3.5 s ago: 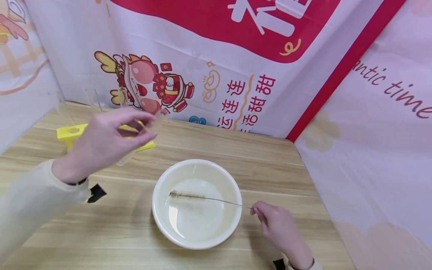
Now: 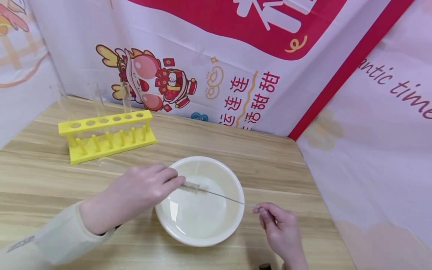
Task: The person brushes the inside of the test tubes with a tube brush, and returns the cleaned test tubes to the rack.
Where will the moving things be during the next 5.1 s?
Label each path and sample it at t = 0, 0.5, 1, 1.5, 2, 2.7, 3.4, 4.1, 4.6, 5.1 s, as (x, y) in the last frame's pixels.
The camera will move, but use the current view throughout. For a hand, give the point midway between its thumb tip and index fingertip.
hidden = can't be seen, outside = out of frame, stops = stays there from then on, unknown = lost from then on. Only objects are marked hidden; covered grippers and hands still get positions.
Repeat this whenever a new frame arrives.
clear glass test tube: (150, 175) (154, 174) (160, 177) (175, 185) (177, 185) (175, 184) (174, 185) (163, 183) (156, 180) (151, 180)
wire-handled tube brush: (213, 194) (209, 191) (203, 191) (191, 191) (183, 188) (184, 187) (184, 189) (193, 190) (203, 192) (209, 195)
left hand: (173, 180) (179, 180) (187, 182) (198, 188) (199, 189) (186, 187) (183, 191) (173, 186) (165, 182) (161, 184)
right hand: (253, 210) (250, 208) (244, 208) (234, 209) (227, 206) (237, 193) (240, 198) (252, 202) (255, 207) (260, 209)

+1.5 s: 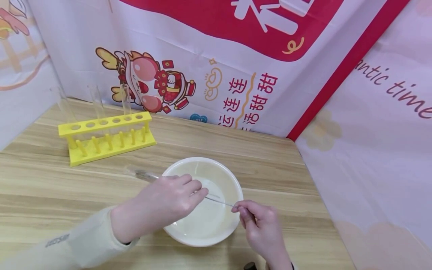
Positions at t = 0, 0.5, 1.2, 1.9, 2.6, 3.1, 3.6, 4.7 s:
clear glass test tube: (173, 184) (175, 185) (174, 184) (173, 185) (162, 183) (155, 180) (151, 180) (146, 181)
wire-handled tube brush: (190, 191) (182, 188) (183, 187) (183, 189) (192, 190) (202, 192) (208, 195) (209, 194)
left hand: (196, 188) (198, 189) (185, 187) (182, 191) (172, 186) (164, 183) (160, 184) (155, 183)
right hand: (232, 208) (225, 205) (235, 193) (239, 197) (251, 201) (254, 206) (259, 209) (256, 202)

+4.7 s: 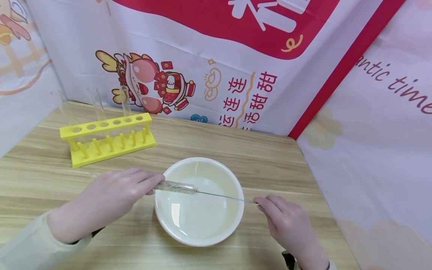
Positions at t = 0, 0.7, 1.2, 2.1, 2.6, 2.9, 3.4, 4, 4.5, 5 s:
clear glass test tube: (144, 181) (150, 189) (160, 190) (168, 190) (165, 189) (166, 191) (161, 187) (151, 183) stops
wire-handled tube brush: (208, 194) (202, 200) (189, 197) (176, 193) (173, 189) (175, 191) (180, 189) (189, 190) (200, 193) (210, 195)
left hand: (154, 183) (161, 189) (172, 190) (178, 188) (176, 190) (178, 194) (171, 188) (162, 183) stops
right hand: (255, 202) (251, 208) (244, 211) (231, 211) (228, 191) (232, 187) (235, 186) (244, 196) (255, 206) (262, 209)

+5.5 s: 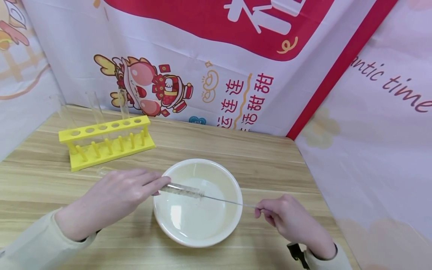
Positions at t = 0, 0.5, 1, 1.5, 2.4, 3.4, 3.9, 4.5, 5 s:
clear glass test tube: (149, 182) (145, 183) (145, 186) (144, 186) (145, 186) (170, 195) (170, 190) (170, 190) (165, 188)
wire-handled tube brush: (212, 198) (208, 195) (208, 204) (207, 205) (206, 204) (178, 198) (176, 192) stops
left hand: (158, 183) (156, 183) (157, 187) (157, 187) (158, 187) (180, 193) (180, 191) (179, 193) (174, 191)
right hand: (261, 211) (254, 205) (256, 216) (259, 220) (257, 220) (233, 218) (232, 201) (231, 192) (229, 196)

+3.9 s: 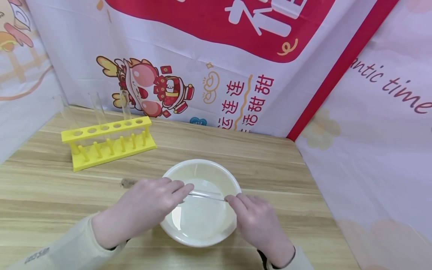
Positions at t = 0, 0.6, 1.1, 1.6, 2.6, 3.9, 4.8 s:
clear glass test tube: (171, 190) (171, 190) (167, 187) (162, 187) (154, 179) (125, 163) (135, 157)
wire-handled tube brush: (178, 192) (178, 191) (179, 189) (185, 190) (197, 190) (230, 196) (230, 209)
left hand: (181, 191) (181, 192) (175, 190) (171, 188) (163, 182) (141, 170) (150, 166)
right hand: (232, 200) (231, 192) (230, 195) (238, 203) (249, 206) (264, 207) (267, 219)

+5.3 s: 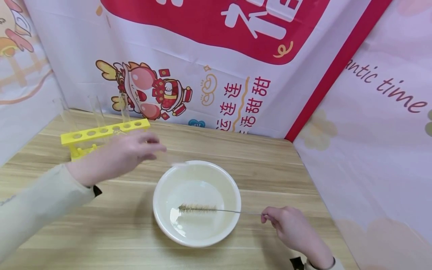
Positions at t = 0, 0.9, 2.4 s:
clear glass test tube: (147, 150) (144, 92) (137, 104)
left hand: (161, 155) (144, 93) (141, 113)

